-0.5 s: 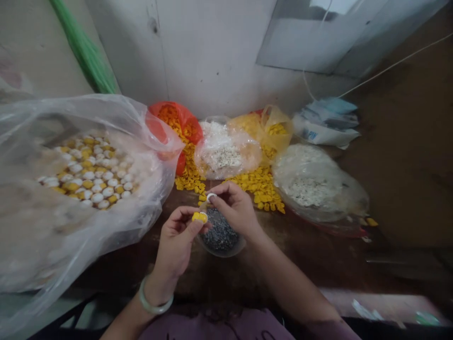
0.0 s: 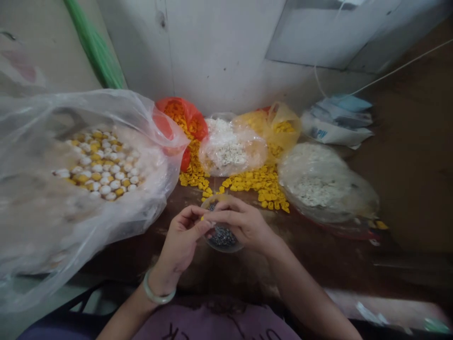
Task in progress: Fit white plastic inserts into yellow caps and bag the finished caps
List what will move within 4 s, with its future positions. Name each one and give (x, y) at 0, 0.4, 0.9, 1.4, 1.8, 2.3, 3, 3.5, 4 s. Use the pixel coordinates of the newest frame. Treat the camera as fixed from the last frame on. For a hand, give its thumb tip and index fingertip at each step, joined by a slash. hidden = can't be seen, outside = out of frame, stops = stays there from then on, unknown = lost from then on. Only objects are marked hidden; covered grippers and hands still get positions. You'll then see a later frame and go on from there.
round plastic bowl of metal parts: (224, 233) (224, 233) (224, 233) (225, 224) (236, 234) (234, 238) stops
yellow plastic cap body: (206, 219) (207, 219) (191, 222) hidden hidden hidden hidden (181, 216) (181, 216)
white round plastic cover: (215, 206) (213, 218) hidden hidden hidden hidden hidden (184, 219) (184, 219)
yellow plastic cap shell: hidden hidden hidden hidden hidden hidden (215, 217) (225, 230) (228, 235)
left hand: (213, 221)/(207, 216) (213, 225)/(203, 216) (197, 223)/(193, 219) (193, 204)/(197, 203) (208, 198)/(210, 198) (204, 204)/(208, 206) (217, 213)/(210, 212) (231, 230)/(220, 227) (230, 234)/(220, 230)
right hand: (221, 216)/(205, 222) (213, 225)/(210, 218) (203, 230)/(206, 226) (244, 212)/(240, 205) (253, 217)/(243, 209) (237, 220)/(234, 220) (229, 227)/(226, 228) (228, 223)/(227, 229) (232, 228)/(227, 232)

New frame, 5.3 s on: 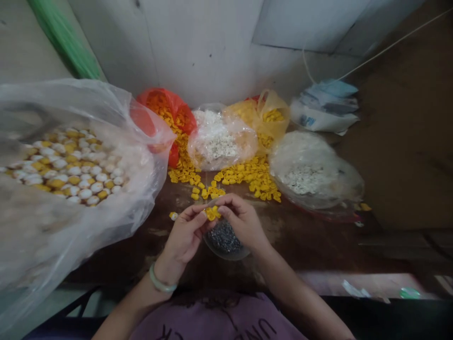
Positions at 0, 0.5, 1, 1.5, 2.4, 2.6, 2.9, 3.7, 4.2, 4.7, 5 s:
yellow plastic cap shell: (211, 214) (209, 211) (205, 214) (208, 213) (208, 211) (216, 217) (218, 225) (204, 222) (187, 211) (188, 210) (188, 207)
white plastic insert with holes: hidden hidden hidden hidden hidden (275, 176) (223, 213) (209, 220) (191, 208) stops
left hand: (209, 213)/(206, 208) (211, 215)/(205, 208) (210, 216)/(205, 209) (210, 216)/(204, 211) (210, 213)/(203, 203) (220, 220)/(213, 209) (218, 226)/(218, 223) (203, 221)/(207, 220) (191, 212)/(189, 205) (189, 210)/(189, 204) (189, 206)/(189, 202)
right hand: (217, 208)/(215, 205) (214, 210)/(212, 207) (208, 215)/(208, 219) (207, 218)/(201, 207) (297, 179)/(295, 181) (275, 176)/(272, 183) (227, 216)/(219, 204) (210, 219)/(214, 219) (225, 160)/(222, 161) (219, 151)/(215, 151) (213, 154)/(212, 153)

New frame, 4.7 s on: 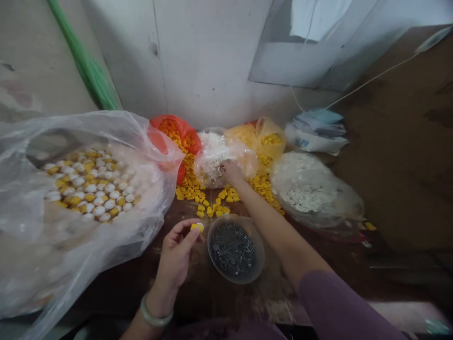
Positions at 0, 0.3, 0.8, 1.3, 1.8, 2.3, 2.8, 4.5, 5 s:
white round plastic cover: hidden (218, 172) (214, 193) (208, 232) (202, 237) hidden hidden hidden hidden
yellow plastic cap shell: hidden hidden hidden hidden hidden hidden (197, 213) (212, 234) (214, 239)
left hand: (199, 228)/(197, 222) (199, 224)/(198, 220) (202, 227)/(202, 224) (207, 235)/(205, 229) (203, 235)/(198, 228) (179, 225)/(178, 225) (181, 229)/(182, 223) (211, 238)/(209, 228) (213, 241)/(211, 230)
right hand: (222, 169)/(219, 169) (218, 173)/(217, 172) (213, 223)/(199, 227) (208, 236)/(206, 229) (207, 233)/(203, 232) (209, 212)/(207, 209) (198, 215)/(194, 211) unknown

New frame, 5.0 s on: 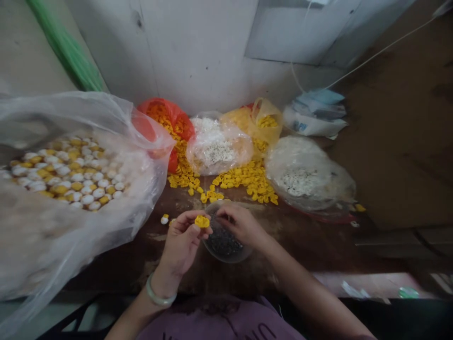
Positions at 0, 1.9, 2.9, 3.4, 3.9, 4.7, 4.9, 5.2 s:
yellow plastic cap shell: (202, 222) (207, 219) (206, 218) (212, 220) (201, 208) (196, 198) stops
left hand: (201, 224)/(201, 214) (203, 219)/(203, 211) (206, 219)/(202, 209) (209, 222)/(207, 212) (197, 208)/(198, 201) (191, 199)/(194, 193) stops

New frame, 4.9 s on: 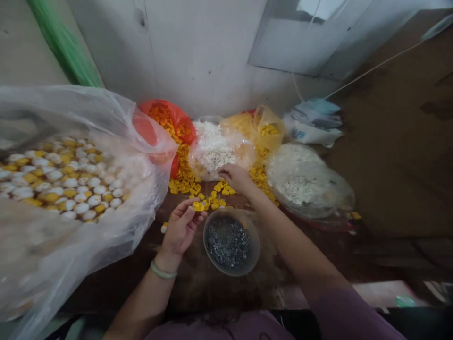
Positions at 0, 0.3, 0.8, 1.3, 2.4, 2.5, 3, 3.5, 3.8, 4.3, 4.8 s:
yellow plastic cap shell: (199, 206) (201, 206) (202, 207) (202, 209) (196, 204) (196, 204) (203, 208) (213, 222) stops
yellow plastic half shell: hidden hidden (230, 188) (248, 195) hidden hidden hidden hidden hidden hidden hidden
yellow plastic half shell: hidden hidden hidden hidden hidden hidden (239, 185) (219, 214) (214, 221) (213, 223) (214, 219)
left hand: (195, 207)/(196, 201) (196, 208)/(197, 201) (198, 210)/(198, 202) (197, 210)/(198, 202) (191, 206)/(192, 199) (191, 206)/(192, 199) (198, 210)/(199, 203) (212, 226)/(208, 217) stops
right hand: (220, 175)/(215, 175) (213, 195)/(210, 197) (233, 194)/(227, 179) (251, 193)/(242, 197) (230, 194)/(226, 191) (230, 194)/(226, 193) (237, 184)/(231, 183) (220, 219)/(221, 212) (216, 221)/(213, 225) (215, 224)/(213, 230) (217, 218)/(216, 219)

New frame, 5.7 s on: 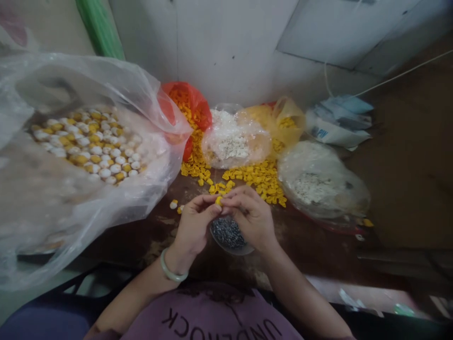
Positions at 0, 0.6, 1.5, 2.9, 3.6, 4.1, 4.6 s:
yellow plastic cap shell: (219, 201) (218, 205) (204, 202) (218, 208) (230, 220) (229, 224) (204, 201)
yellow plastic half shell: (219, 200) (219, 204) (204, 201) (218, 208) (230, 219) (229, 223) (204, 200)
white plastic insert with holes: hidden hidden hidden hidden (237, 216) (232, 221) (207, 198)
left hand: (225, 205)/(217, 199) (216, 206)/(216, 201) (207, 204)/(200, 197) (223, 213)/(215, 203) (230, 221)/(231, 219) (224, 222)/(231, 222) (208, 202)/(202, 195)
right hand: (224, 203)/(222, 208) (215, 208)/(211, 196) (233, 209)/(230, 211) (306, 188)/(301, 186) (240, 219)/(238, 217) (236, 216)/(236, 219) (241, 158)/(235, 157)

